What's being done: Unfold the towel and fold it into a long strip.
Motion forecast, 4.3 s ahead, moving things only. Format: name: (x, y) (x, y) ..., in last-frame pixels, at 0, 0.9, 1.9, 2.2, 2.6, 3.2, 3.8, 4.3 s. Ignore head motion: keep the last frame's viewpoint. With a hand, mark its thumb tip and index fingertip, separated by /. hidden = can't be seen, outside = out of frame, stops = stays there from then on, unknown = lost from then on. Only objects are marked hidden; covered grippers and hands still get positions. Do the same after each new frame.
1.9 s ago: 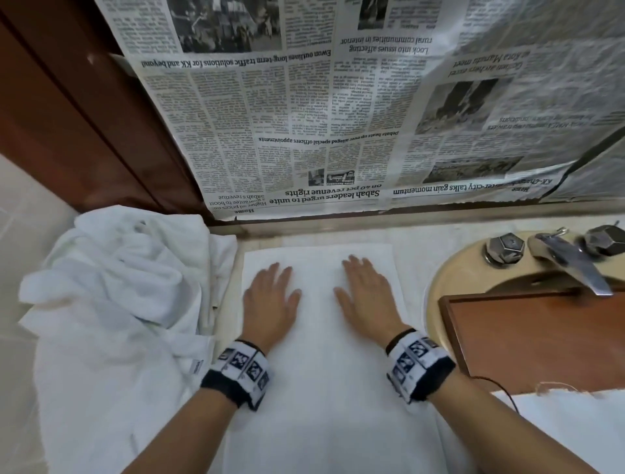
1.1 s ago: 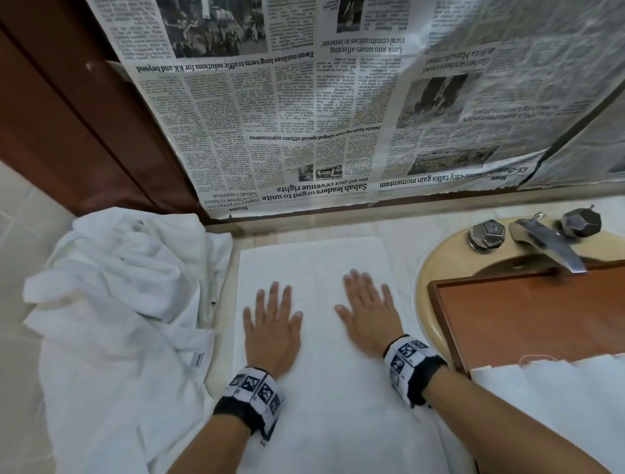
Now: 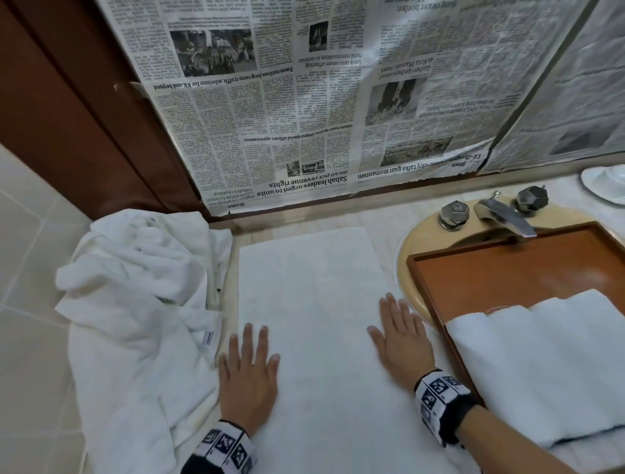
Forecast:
white towel: (322, 371) (309, 364) (303, 363) (298, 370) (302, 373) (302, 367) stops
left hand: (274, 356)/(262, 334) (370, 261)/(373, 261) (291, 249)/(295, 245) (252, 282)/(260, 275) (250, 281)/(247, 274) (237, 282)/(236, 273) (259, 266)/(248, 250) (266, 291)/(260, 270)
right hand: (372, 326)/(384, 301) (384, 328)/(391, 319) (320, 286)/(323, 287) (276, 318)/(277, 320) (253, 318)/(258, 317) (296, 285)/(295, 282) (300, 259)/(301, 237) (311, 286)/(311, 263)

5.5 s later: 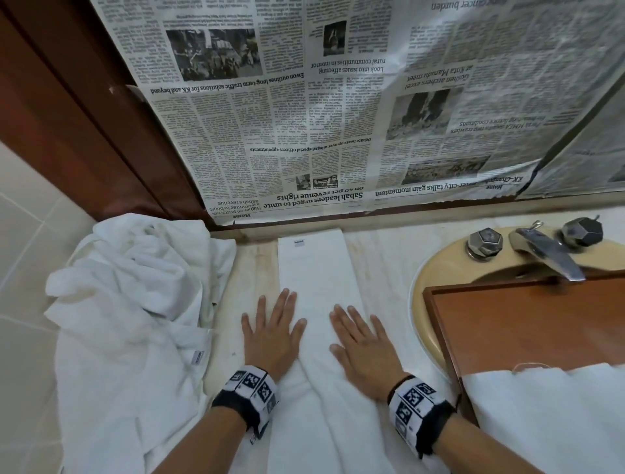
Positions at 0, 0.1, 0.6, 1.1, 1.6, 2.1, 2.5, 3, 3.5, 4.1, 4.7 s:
white towel: (324, 366) (325, 368) (327, 381) (323, 409) (305, 425) (304, 418) (303, 406) (307, 388) (308, 388) (320, 377) (324, 373)
left hand: (300, 318)/(289, 292) (289, 314)/(280, 289) (279, 342)/(270, 315) (301, 363)/(304, 357) (263, 370)/(275, 366) (267, 366)/(265, 360) (278, 347)/(279, 322) (274, 335)/(274, 307) (285, 352)/(283, 322) (296, 356)/(282, 324) (292, 335)/(286, 307)
right hand: (336, 344)/(336, 320) (348, 332)/(350, 303) (358, 357)/(354, 322) (346, 441)/(351, 432) (257, 471)/(266, 463) outside (298, 389)/(301, 375) (331, 342)/(338, 310) (337, 357)/(344, 325) (332, 363)/(340, 326) (326, 338)/(331, 306)

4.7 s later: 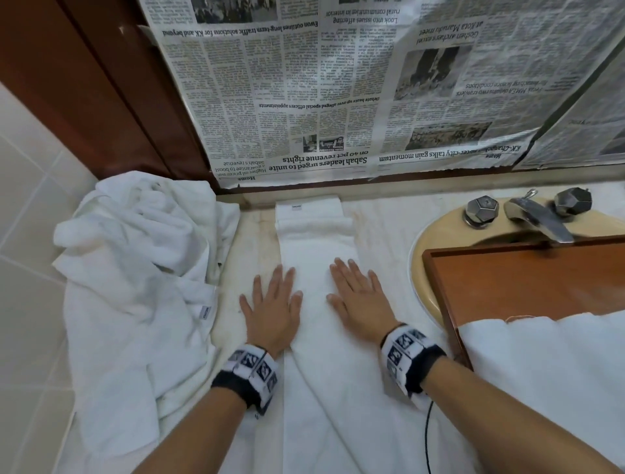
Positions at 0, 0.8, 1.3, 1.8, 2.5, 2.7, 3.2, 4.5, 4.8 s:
white towel: (327, 327) (332, 355) (328, 369) (325, 367) (326, 365) (329, 366) (328, 360) (327, 340) (327, 355)
left hand: (297, 292)/(290, 267) (310, 376)/(315, 362) (285, 388)/(294, 388) (284, 409)/(288, 396) (292, 451)/(290, 393) (298, 437)/(293, 381) (300, 421)/(296, 376) (325, 385)/(327, 376) (300, 430)/(302, 423)
right hand: (330, 294)/(333, 266) (363, 404)/(369, 387) (342, 440)/(349, 440) outside outside/(319, 468) (327, 436)/(324, 402) (356, 412)/(354, 368) (371, 422)/(377, 413) (368, 473)/(369, 460)

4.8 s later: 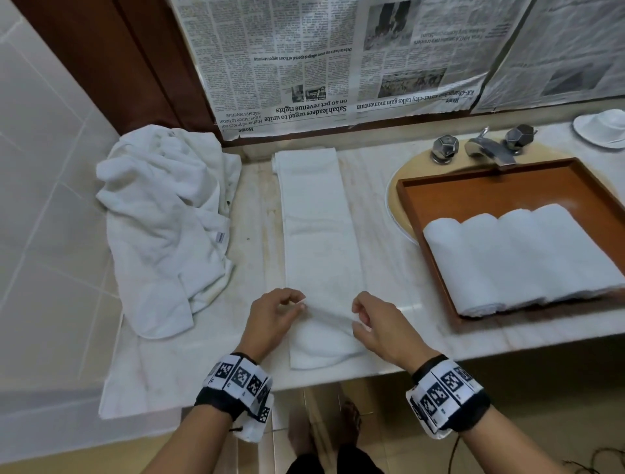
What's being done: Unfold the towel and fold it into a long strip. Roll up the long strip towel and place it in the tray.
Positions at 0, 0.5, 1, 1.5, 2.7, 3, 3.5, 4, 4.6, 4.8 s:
white towel: (320, 249) (320, 257) (321, 256) (322, 257) (323, 262) (324, 260) (325, 253) (322, 255) (323, 249) (325, 248)
left hand: (303, 306)/(304, 299) (297, 347)/(300, 335) (294, 350)/(296, 348) (294, 351)/(296, 348) (301, 381)/(304, 374) (316, 403)/(319, 371) (318, 345)/(315, 348) (322, 359)/(324, 352) (315, 331)/(312, 326) (315, 321)/(295, 342)
right hand: (354, 325)/(355, 317) (357, 361)/(341, 346) (367, 357)/(365, 352) (365, 362)/(368, 348) (376, 380)/(372, 362) (367, 404)/(360, 373) (374, 340)/(367, 337) (374, 369)/(374, 356) (366, 328)/(361, 325) (368, 324)/(363, 321)

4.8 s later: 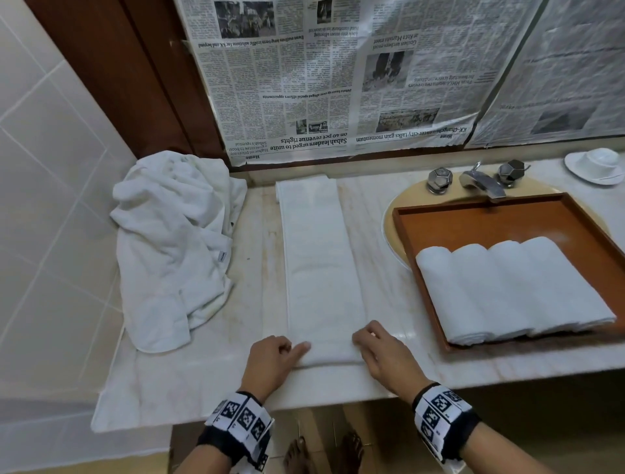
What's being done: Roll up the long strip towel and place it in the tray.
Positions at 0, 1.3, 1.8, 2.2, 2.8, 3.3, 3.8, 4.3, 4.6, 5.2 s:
left hand: (308, 342)/(287, 362) (307, 324)/(298, 325) (310, 329)/(303, 315) (310, 323)/(298, 331) (315, 345)/(307, 322) (310, 329)/(303, 324) (321, 346)/(310, 324) (311, 311)/(301, 320) (321, 329)/(307, 310) (320, 325)/(305, 315)
right hand: (359, 347)/(354, 344) (346, 358)/(358, 344) (353, 317)/(347, 307) (364, 337)/(359, 328) (344, 331)/(348, 326) (343, 353)/(349, 329) (345, 340)/(345, 329) (338, 330)/(341, 317) (336, 316)/(336, 308) (339, 349)/(338, 319)

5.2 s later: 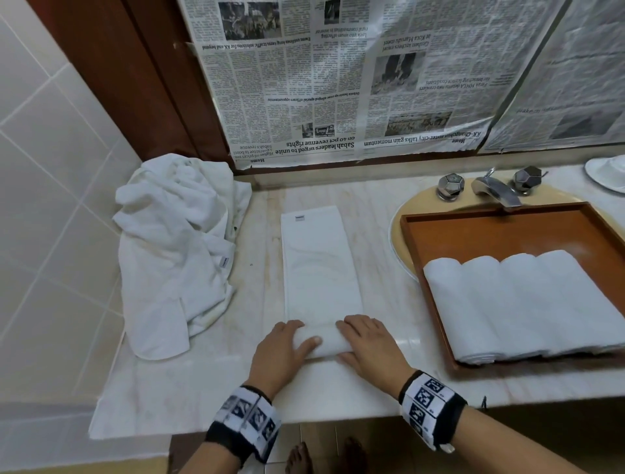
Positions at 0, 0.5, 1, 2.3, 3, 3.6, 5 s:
white towel: (320, 288) (323, 299) (323, 298) (323, 319) (324, 324) (325, 329) (328, 333)
left hand: (321, 338)/(306, 325) (325, 365)/(310, 335) (330, 350)/(316, 320) (329, 367)/(320, 328) (330, 358)/(316, 327) (328, 359)/(312, 319) (326, 349)/(314, 320)
right hand: (340, 362)/(341, 331) (336, 337)/(349, 333) (332, 344)/(334, 321) (330, 361)/(334, 333) (335, 360)/(339, 332) (337, 357)/(338, 323) (332, 348)/(342, 312)

